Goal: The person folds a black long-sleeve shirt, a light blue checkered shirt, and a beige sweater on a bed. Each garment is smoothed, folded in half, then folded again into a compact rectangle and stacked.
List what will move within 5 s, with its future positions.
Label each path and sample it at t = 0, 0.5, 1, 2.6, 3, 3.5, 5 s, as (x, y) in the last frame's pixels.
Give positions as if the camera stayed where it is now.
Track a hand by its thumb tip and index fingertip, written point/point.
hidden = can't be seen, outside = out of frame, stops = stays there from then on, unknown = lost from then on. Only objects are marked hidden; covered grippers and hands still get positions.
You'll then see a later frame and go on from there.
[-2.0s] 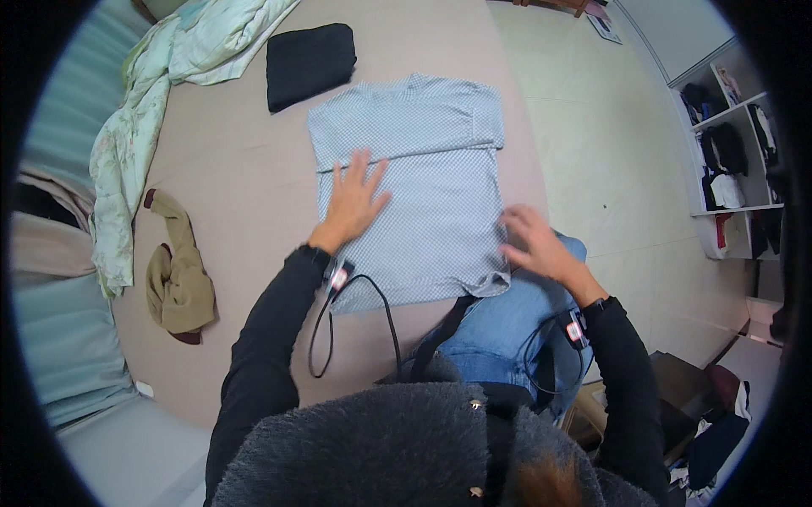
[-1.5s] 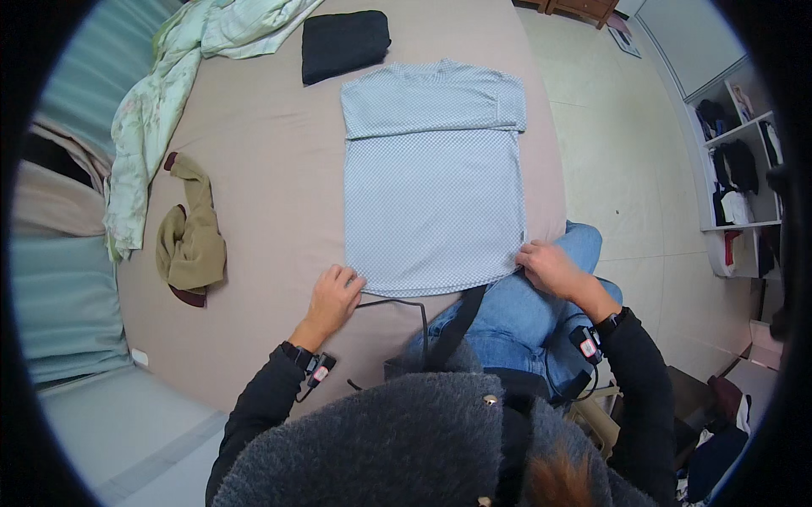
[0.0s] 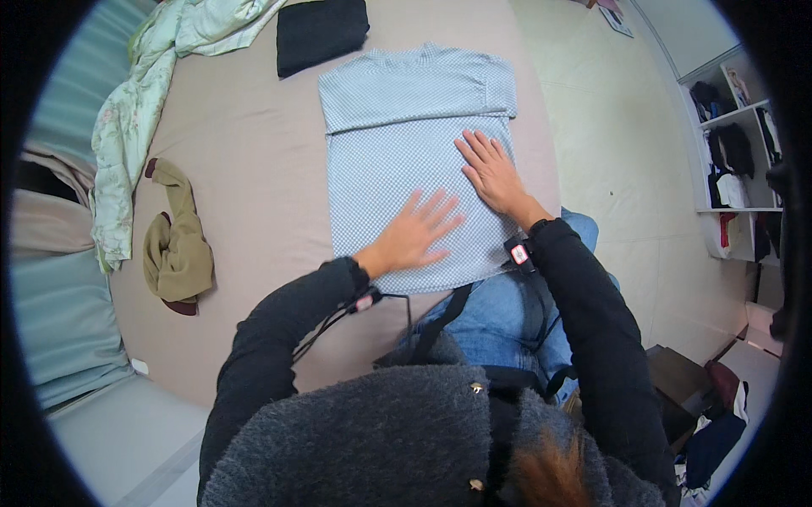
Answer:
light blue checkered shirt: (421, 167) (421, 167) (423, 172) (422, 114) (420, 108) (420, 108) (462, 101)
left hand: (444, 250)/(459, 215) (461, 225)/(477, 193) (341, 310)/(366, 283) (338, 76)/(340, 78) (401, 98)/(398, 72) (360, 104)/(347, 83) (432, 86)/(420, 73)
right hand: (463, 170)/(456, 141) (513, 284)/(490, 270) (527, 273)/(511, 251) (502, 59)/(500, 56) (420, 92)/(418, 65) (493, 88)/(499, 71) (544, 146)/(547, 135)

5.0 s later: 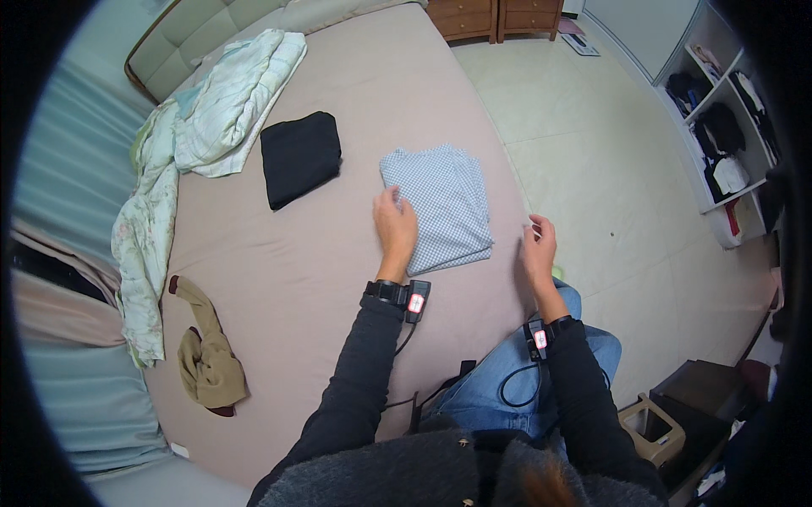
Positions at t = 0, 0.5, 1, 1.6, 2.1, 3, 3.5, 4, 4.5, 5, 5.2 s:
light blue checkered shirt: (439, 208) (435, 209) (383, 118) (301, 154) (284, 156) stops
beige sweater with maroon trim: (209, 357) (209, 357) (209, 357) (209, 357) (209, 357) (211, 363) (257, 309) (339, 272) (331, 279) (397, 276) (403, 270)
left hand: (408, 198)/(396, 186) (417, 206)/(396, 185) (358, 126)/(342, 110) (287, 179)/(267, 182) (312, 169)/(311, 171) (220, 324)/(205, 340) (332, 341)/(346, 338) (288, 323)/(276, 322) (306, 310)/(326, 289) (369, 247)/(349, 199) (370, 233)/(366, 200)
right hand: (526, 228)/(528, 215) (455, 224)/(458, 195) (419, 247)/(417, 222) (416, 252)/(417, 226) (388, 243)/(391, 225) (384, 471)/(354, 476) unknown

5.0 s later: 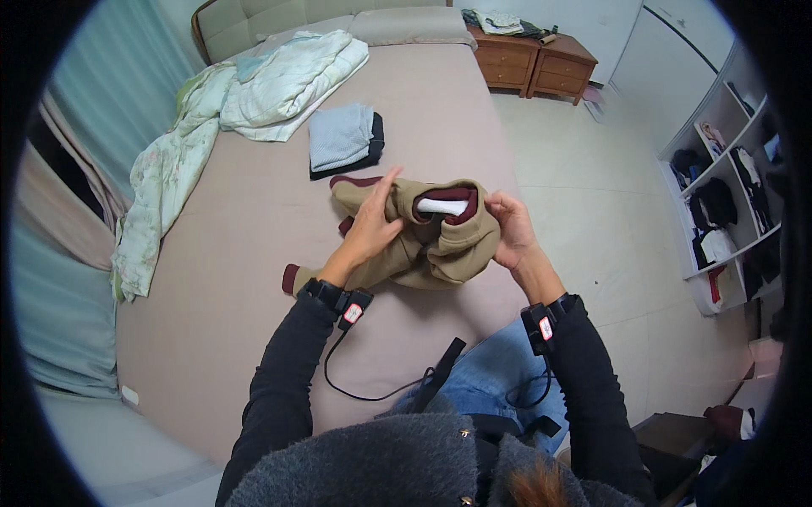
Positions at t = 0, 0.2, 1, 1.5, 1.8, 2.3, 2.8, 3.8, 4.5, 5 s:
beige sweater with maroon trim: (425, 238) (437, 225) (416, 138) (413, 161) (380, 183) (418, 237) (422, 242) (422, 251) stops
left hand: (403, 215)/(400, 171) (419, 190)/(422, 165) outside (178, 79)/(181, 91) (146, 72)/(157, 88) (341, 164)/(340, 159) (354, 284)/(352, 286) (274, 261)/(269, 256) (246, 244)/(234, 234) (223, 199)/(222, 199)
right hand: (486, 195)/(465, 197) (487, 194)/(485, 195) (529, 147)/(514, 71) (630, 51)/(624, 47) (638, 26)/(621, 20) (487, 175)/(486, 149) (491, 282)/(503, 282) (451, 298)/(444, 270) (455, 300)/(448, 272) (457, 303)/(450, 275)

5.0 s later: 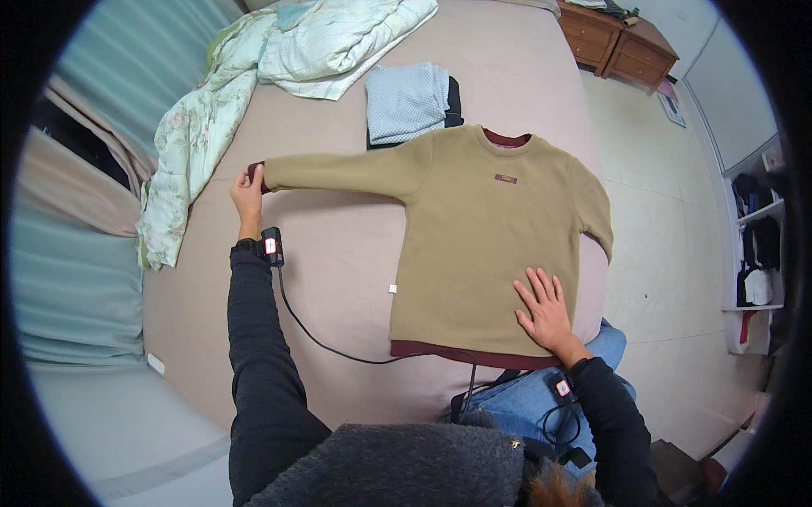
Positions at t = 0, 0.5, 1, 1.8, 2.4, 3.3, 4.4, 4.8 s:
beige sweater with maroon trim: (488, 243) (490, 243) (507, 247) (495, 246) (489, 243) (496, 245) (493, 296) (499, 234)
left hand: (259, 167)/(259, 165) (287, 204)/(286, 211) (480, 152)/(465, 124) (458, 190)/(450, 162) (536, 225)/(549, 198) (437, 183)/(424, 158) (383, 350)/(403, 347) (405, 191)/(395, 189)
right hand: (519, 314)/(518, 283) (519, 314)/(518, 283) (516, 313)/(514, 282) (617, 256)/(591, 264) (668, 248)/(665, 235) (533, 222)/(541, 189) (588, 369)/(572, 360) (587, 199)/(584, 204)

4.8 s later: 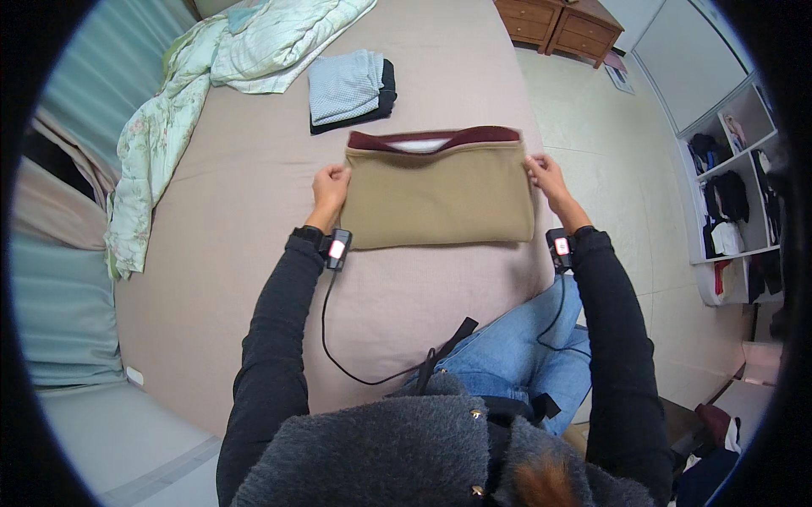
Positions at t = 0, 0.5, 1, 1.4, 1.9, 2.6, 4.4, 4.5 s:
beige sweater with maroon trim: (438, 193) (433, 179) (444, 192) (444, 192) (444, 192) (451, 197) (437, 215) (437, 215)
left hand: (349, 167)/(340, 168) (350, 183)/(344, 183) (440, 208)/(438, 180) (358, 204)/(342, 186) (430, 253)/(423, 216) (385, 222)/(395, 206) (406, 206)/(395, 178) (406, 206)/(395, 178)
right hand: (525, 155)/(524, 162) (510, 165)/(516, 152) (440, 198)/(437, 172) (506, 169)/(505, 155) (488, 217)/(488, 188) (522, 200)/(510, 189) (477, 184)/(478, 166) (483, 184)/(483, 165)

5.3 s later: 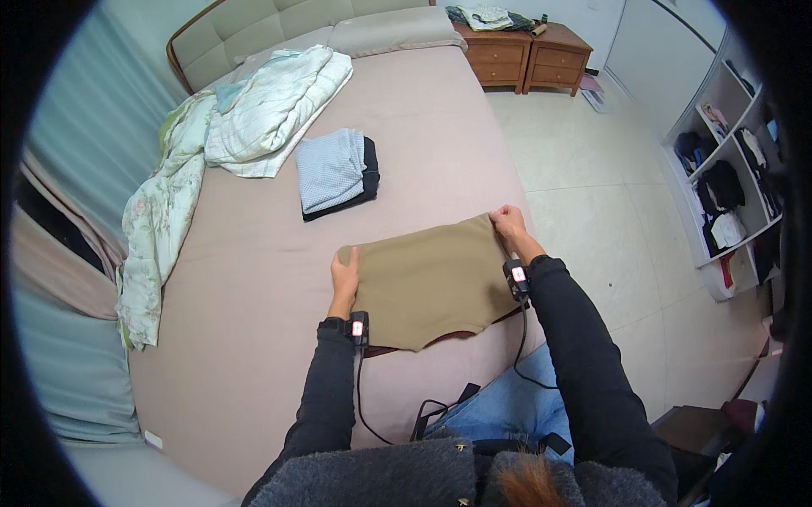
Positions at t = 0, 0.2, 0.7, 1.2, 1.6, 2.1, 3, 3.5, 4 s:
beige sweater with maroon trim: (429, 284) (427, 287) (431, 283) (431, 283) (423, 282) (251, 359) hidden hidden hidden
left hand: (355, 246)/(353, 249) (350, 249)/(351, 250) (412, 269)/(401, 243) (337, 301)/(325, 298) (360, 289)/(355, 284) (251, 419)/(247, 417) (377, 347)/(384, 356) (502, 306)/(506, 301) (495, 244)/(491, 243)
right hand: (483, 214)/(492, 218) (479, 217)/(487, 219) (444, 257)/(445, 231) (517, 263)/(532, 249) (492, 276)/(490, 255) (393, 268)/(386, 246) (652, 363)/(660, 354) unknown

